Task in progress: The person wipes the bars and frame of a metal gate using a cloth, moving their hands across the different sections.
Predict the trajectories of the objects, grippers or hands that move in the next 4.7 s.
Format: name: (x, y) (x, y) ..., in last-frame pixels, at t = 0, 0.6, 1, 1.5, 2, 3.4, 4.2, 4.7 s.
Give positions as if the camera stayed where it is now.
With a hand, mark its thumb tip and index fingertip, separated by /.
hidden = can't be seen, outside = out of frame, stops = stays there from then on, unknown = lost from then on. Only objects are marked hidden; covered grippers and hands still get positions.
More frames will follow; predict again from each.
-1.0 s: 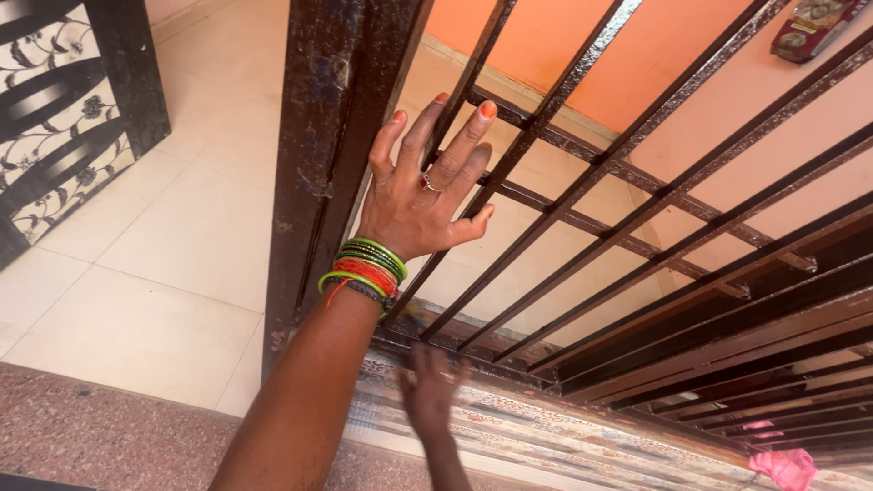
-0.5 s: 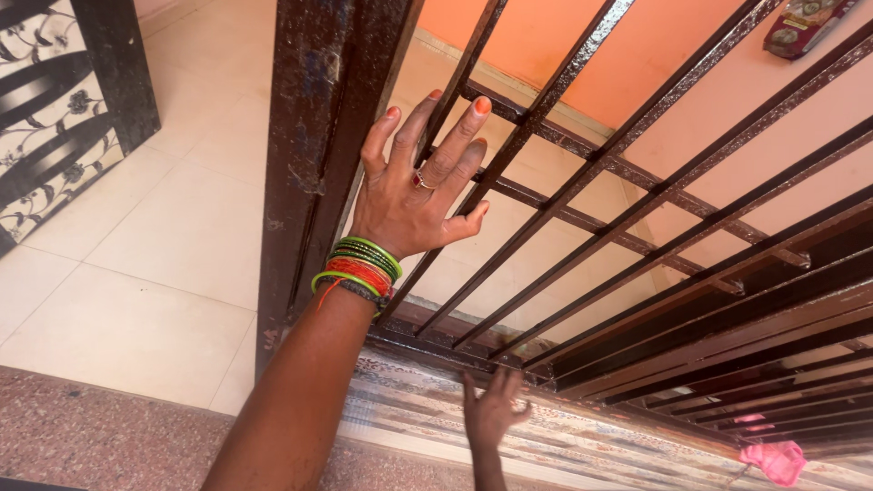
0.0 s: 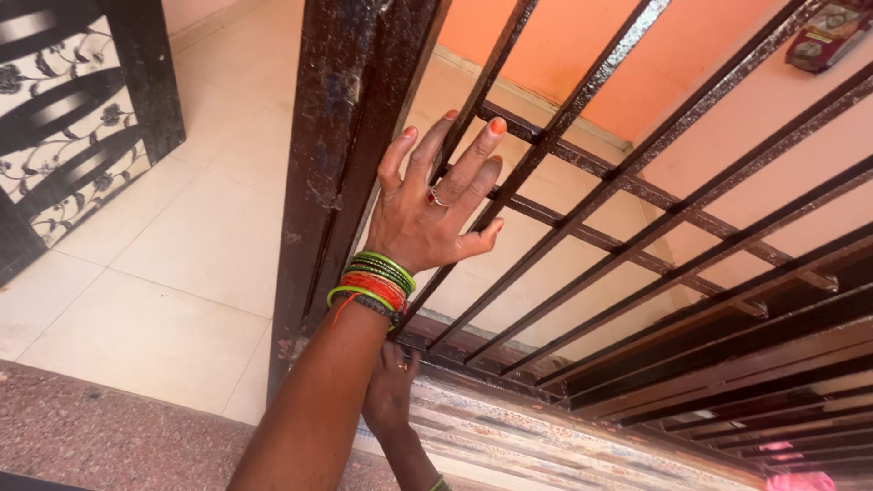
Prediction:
small yellow cleaning cloth: hidden hidden hidden hidden hidden (422, 364) (472, 382) (502, 393)
left hand: (496, 216)/(489, 167) (495, 214)/(490, 165) (493, 214)/(489, 164) (495, 214)/(491, 163) (496, 211)/(493, 161) (487, 207)/(486, 157) (478, 206)/(478, 164) (480, 206)/(481, 162)
right hand: (361, 369)/(370, 339) (323, 372)/(334, 357) (295, 378)/(306, 357) (285, 381)/(298, 349) (354, 384)/(378, 351) (362, 374)/(383, 339) (487, 382)/(506, 384) (434, 377)/(459, 375)

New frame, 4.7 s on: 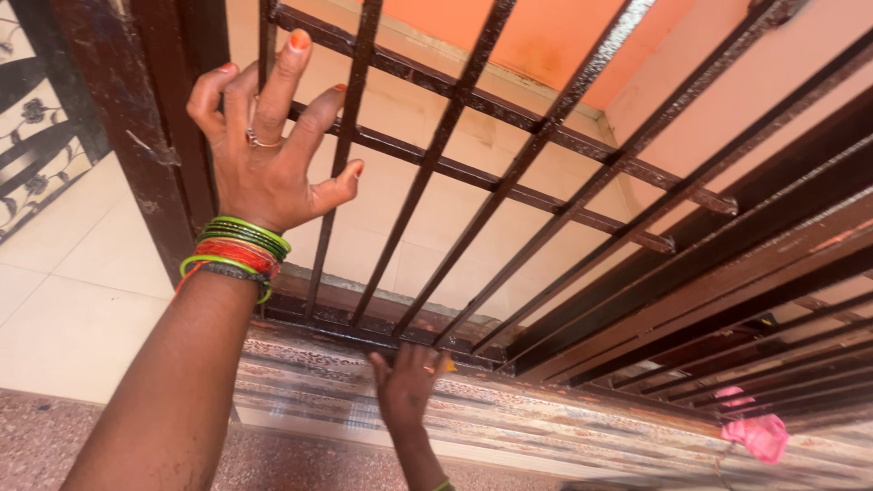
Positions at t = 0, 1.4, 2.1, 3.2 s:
small yellow cleaning cloth: (446, 366) (472, 359) hidden (465, 361)
right hand: (370, 356)/(403, 352) (393, 373)/(428, 345) (292, 367)/(305, 319) (472, 373)/(468, 356)

